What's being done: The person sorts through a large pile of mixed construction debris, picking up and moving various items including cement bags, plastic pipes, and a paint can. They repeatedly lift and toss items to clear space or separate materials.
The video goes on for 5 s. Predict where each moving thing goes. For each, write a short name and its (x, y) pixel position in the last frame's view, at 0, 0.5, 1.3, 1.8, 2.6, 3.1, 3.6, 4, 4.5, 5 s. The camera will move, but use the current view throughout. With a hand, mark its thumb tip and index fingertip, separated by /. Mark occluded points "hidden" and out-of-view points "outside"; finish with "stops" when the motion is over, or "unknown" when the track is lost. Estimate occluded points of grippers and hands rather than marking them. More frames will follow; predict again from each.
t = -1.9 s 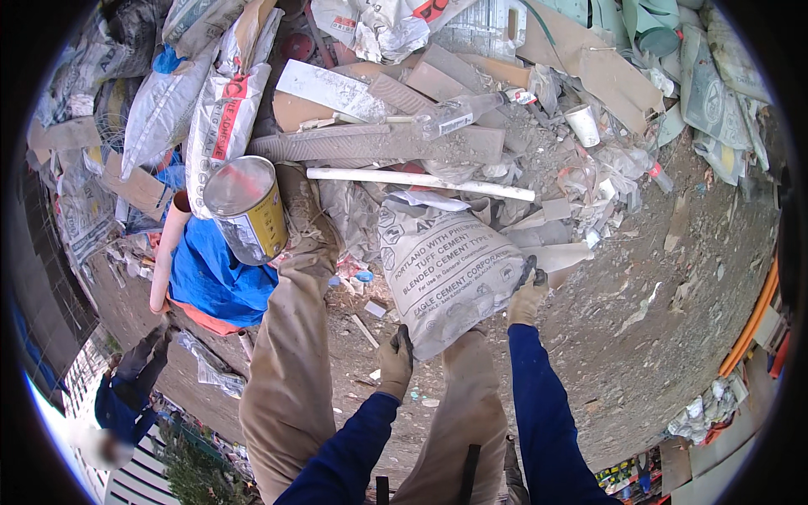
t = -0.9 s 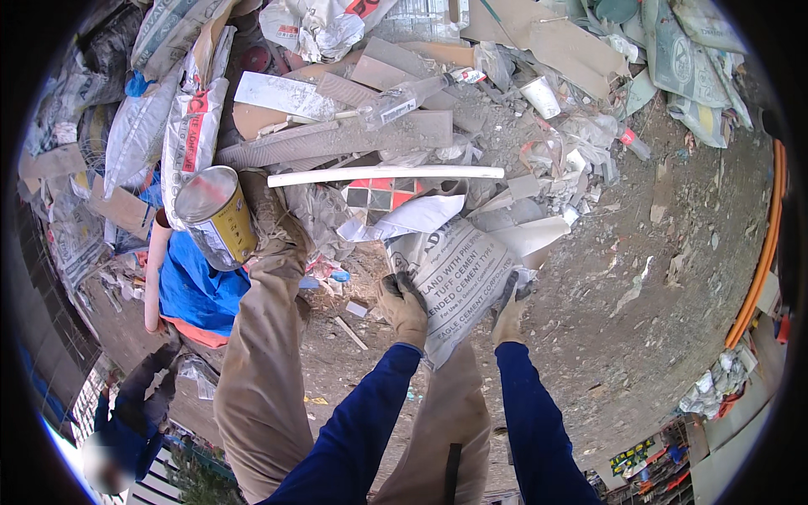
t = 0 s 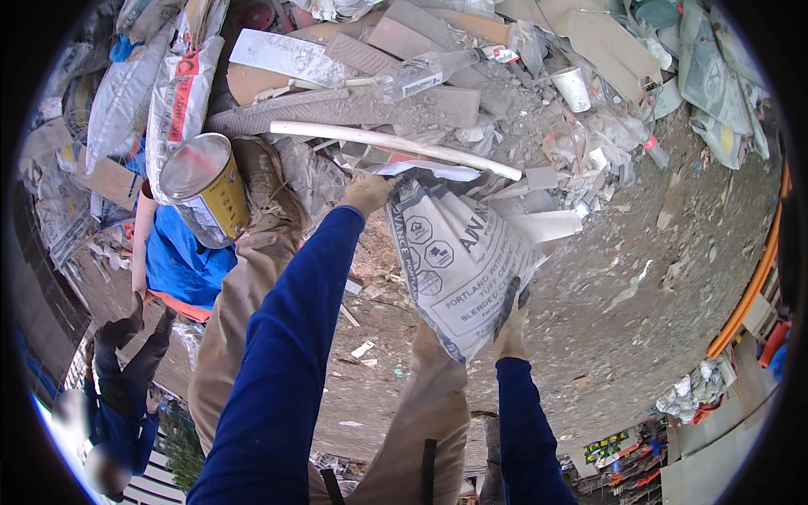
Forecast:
white Advance cement bag: (461, 263) (466, 269) (487, 287) (468, 274) (462, 264) (457, 270) (406, 281) (430, 261) (452, 279) (419, 271)
left hand: (405, 179)/(385, 178) (420, 191)/(405, 198) (461, 308)/(448, 301) (460, 338)/(423, 317) (464, 313)/(434, 301) (442, 323)/(418, 308) (376, 315)/(389, 304) (391, 299)/(411, 288) (401, 296)/(413, 286) (387, 297)/(397, 289)
right hand: (515, 290)/(519, 283) (520, 288)/(531, 283) (521, 293)/(527, 288) (529, 262)/(545, 253) (523, 223)/(526, 217) (518, 240)/(521, 237) (413, 318)/(441, 289) (485, 256)/(497, 236) (507, 282)/(500, 275) (466, 269)/(466, 252)

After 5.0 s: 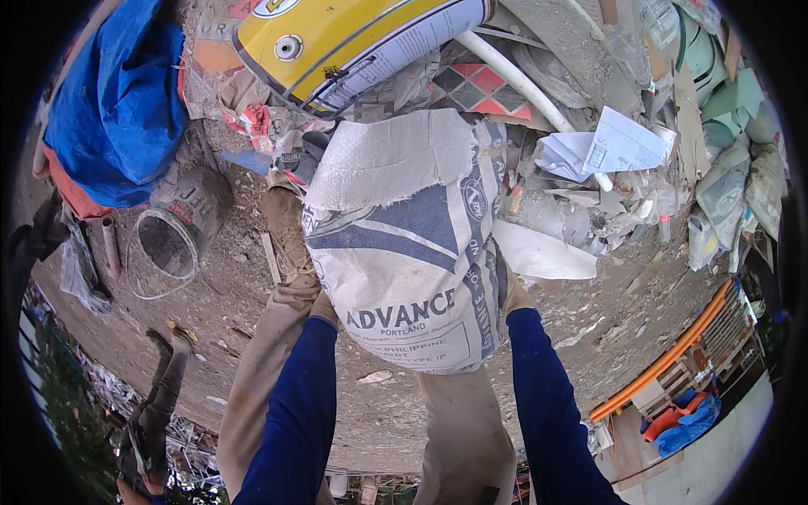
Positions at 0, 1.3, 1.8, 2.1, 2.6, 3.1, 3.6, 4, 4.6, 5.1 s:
white Advance cement bag: (407, 246) (435, 249) (378, 238) (370, 247) (378, 242) (377, 235) (375, 236) (389, 237) (387, 232) (430, 234)
left hand: (341, 266)/(354, 260) (415, 357)/(402, 329) (391, 309)/(381, 302) (369, 305)/(360, 298) (351, 300)/(355, 293) (345, 300)/(358, 284) (338, 303)/(348, 288) (357, 301)/(360, 288) (365, 314)/(349, 302) (370, 324)/(368, 316)
right hand: (487, 263)/(484, 243) (591, 266)/(585, 248) (466, 258)/(501, 190) (431, 313)/(452, 266) (386, 296)/(420, 257) (385, 289)/(422, 243) (409, 270)/(448, 237) (407, 273)/(437, 251) (373, 298)/(392, 262) (547, 269)/(544, 254)

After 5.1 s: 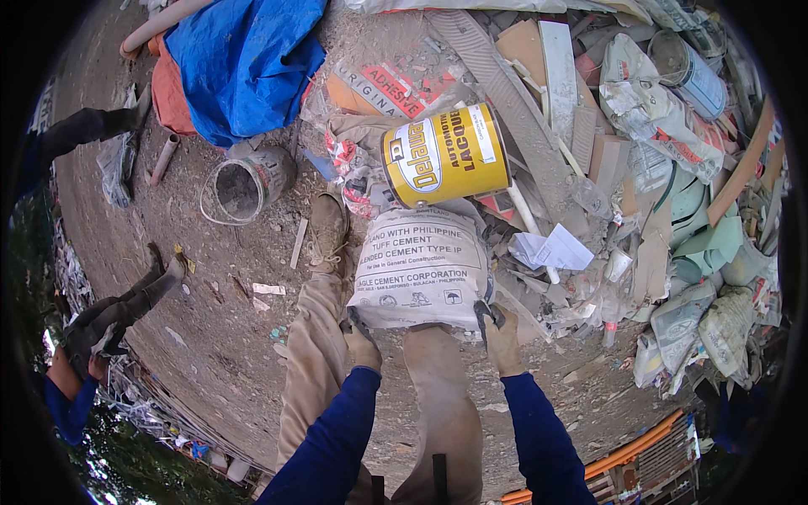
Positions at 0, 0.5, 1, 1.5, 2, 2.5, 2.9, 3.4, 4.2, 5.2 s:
white Advance cement bag: (420, 268) (444, 266) (432, 261) (399, 256) (404, 270) (402, 287) (393, 293) (413, 286) (373, 285) (343, 226)
left hand: (354, 314)/(353, 310) (379, 318)/(378, 308) (376, 320)/(369, 315) (379, 342)/(377, 338) (408, 320)/(389, 255) (394, 349)/(373, 297) (381, 356)/(369, 323) (398, 352)/(378, 300) (358, 298)/(337, 251) (323, 306)/(318, 275)
right hand: (484, 314)/(486, 305) (521, 294)/(539, 288) (502, 275)/(514, 266) (384, 308)/(400, 305) (360, 354)/(369, 347) (449, 269)/(471, 258) (401, 349)/(402, 328) (518, 288)/(525, 283) (415, 320)/(432, 316) (394, 292)/(391, 288)

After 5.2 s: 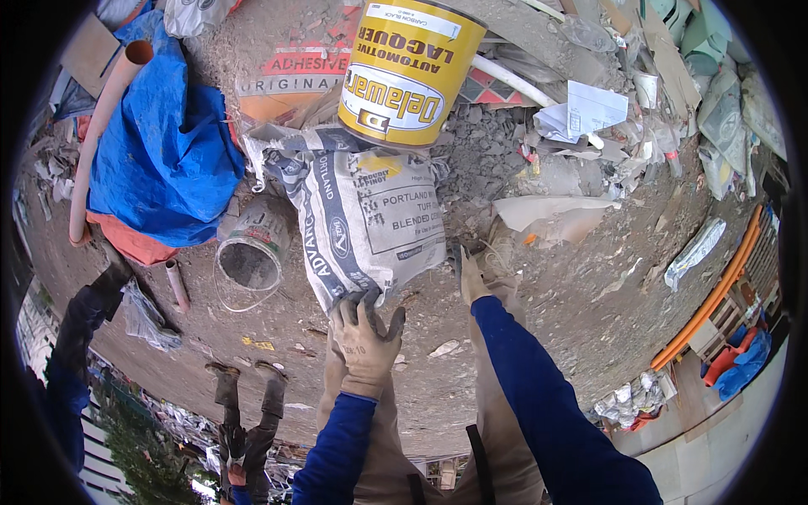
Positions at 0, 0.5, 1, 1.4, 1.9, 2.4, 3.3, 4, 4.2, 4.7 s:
white Advance cement bag: (366, 221) (359, 227) (381, 227) (486, 287) (553, 321) hidden (391, 450) (402, 455) (379, 464) (334, 459)
left hand: (400, 315)/(373, 290) (379, 302)/(361, 295) (399, 298)/(392, 291) (444, 354)/(440, 335) (464, 429)/(461, 403) unknown
right hand: (457, 246)/(452, 242) (435, 249)/(416, 241) (444, 260)/(426, 254) (560, 304)/(553, 297) (578, 387)/(584, 360) unknown

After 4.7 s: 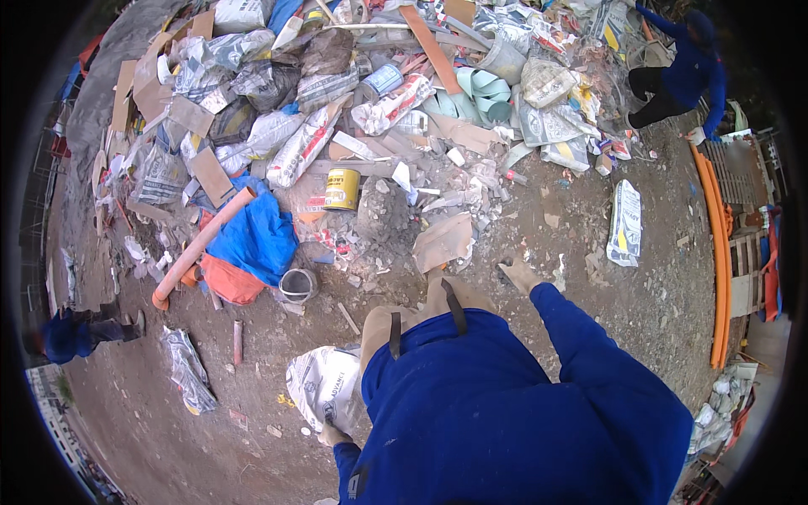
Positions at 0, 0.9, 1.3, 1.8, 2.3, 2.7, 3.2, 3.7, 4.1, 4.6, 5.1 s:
white Advance cement bag: (326, 386) (318, 359) (322, 332) (346, 355) (352, 293) (366, 242) (457, 226) (550, 216) (574, 283) (613, 312) (637, 315)
left hand: (329, 417)/(324, 424) (291, 366)/(283, 364) (318, 378)/(306, 377) (335, 385)/(325, 384) (342, 303)/(332, 298) (342, 268)/(335, 266) (463, 211)/(455, 196) (570, 221)/(565, 200) (454, 256)/(452, 257) (521, 193)/(517, 194) (559, 155)/(554, 156)
right hand: (498, 268)/(507, 267) (503, 367)/(502, 371) (520, 320)/(519, 324) (560, 324)/(557, 329) (566, 310)/(561, 313) (562, 340)/(558, 342) (539, 285)/(567, 273) (579, 255)/(589, 248) (610, 301)/(607, 304) (635, 327)/(630, 327) (651, 312)/(645, 320)

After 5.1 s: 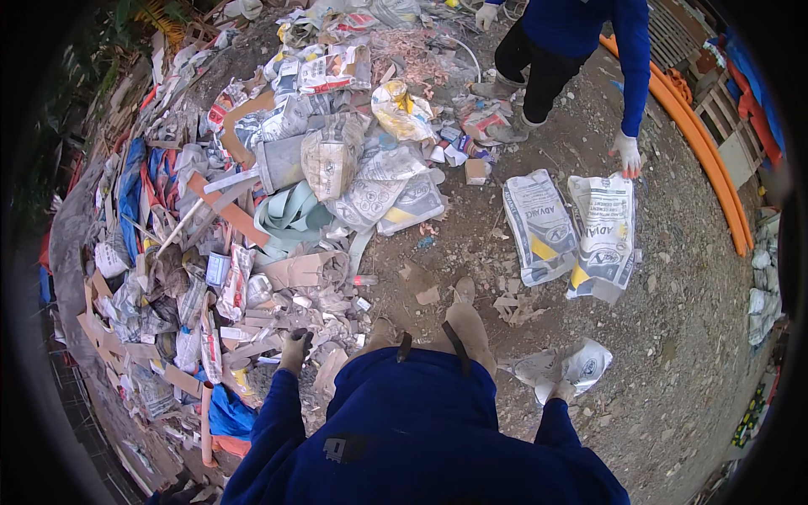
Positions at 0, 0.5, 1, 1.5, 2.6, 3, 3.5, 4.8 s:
white Advance cement bag: (564, 370) (566, 285) (528, 242) (528, 242) (528, 242) (528, 242) (528, 242) hidden
dirty beige cement bag: (331, 158) (331, 158) (331, 158) (331, 158) (337, 164) (331, 171) (295, 241) (138, 261)
left hand: (310, 333)/(310, 333) (328, 400)/(329, 401) (353, 390)/(355, 388) (303, 381)/(306, 382) (356, 406)/(367, 410) (359, 403)/(367, 406) (301, 313)/(321, 311) (98, 311)/(101, 316)
right hand: (567, 381)/(567, 385) (571, 280)/(575, 287) (483, 245)/(485, 248) (367, 190)/(377, 176) (356, 198)/(358, 196) (351, 200)/(354, 199) (255, 236)/(258, 224) (108, 201)/(110, 197)

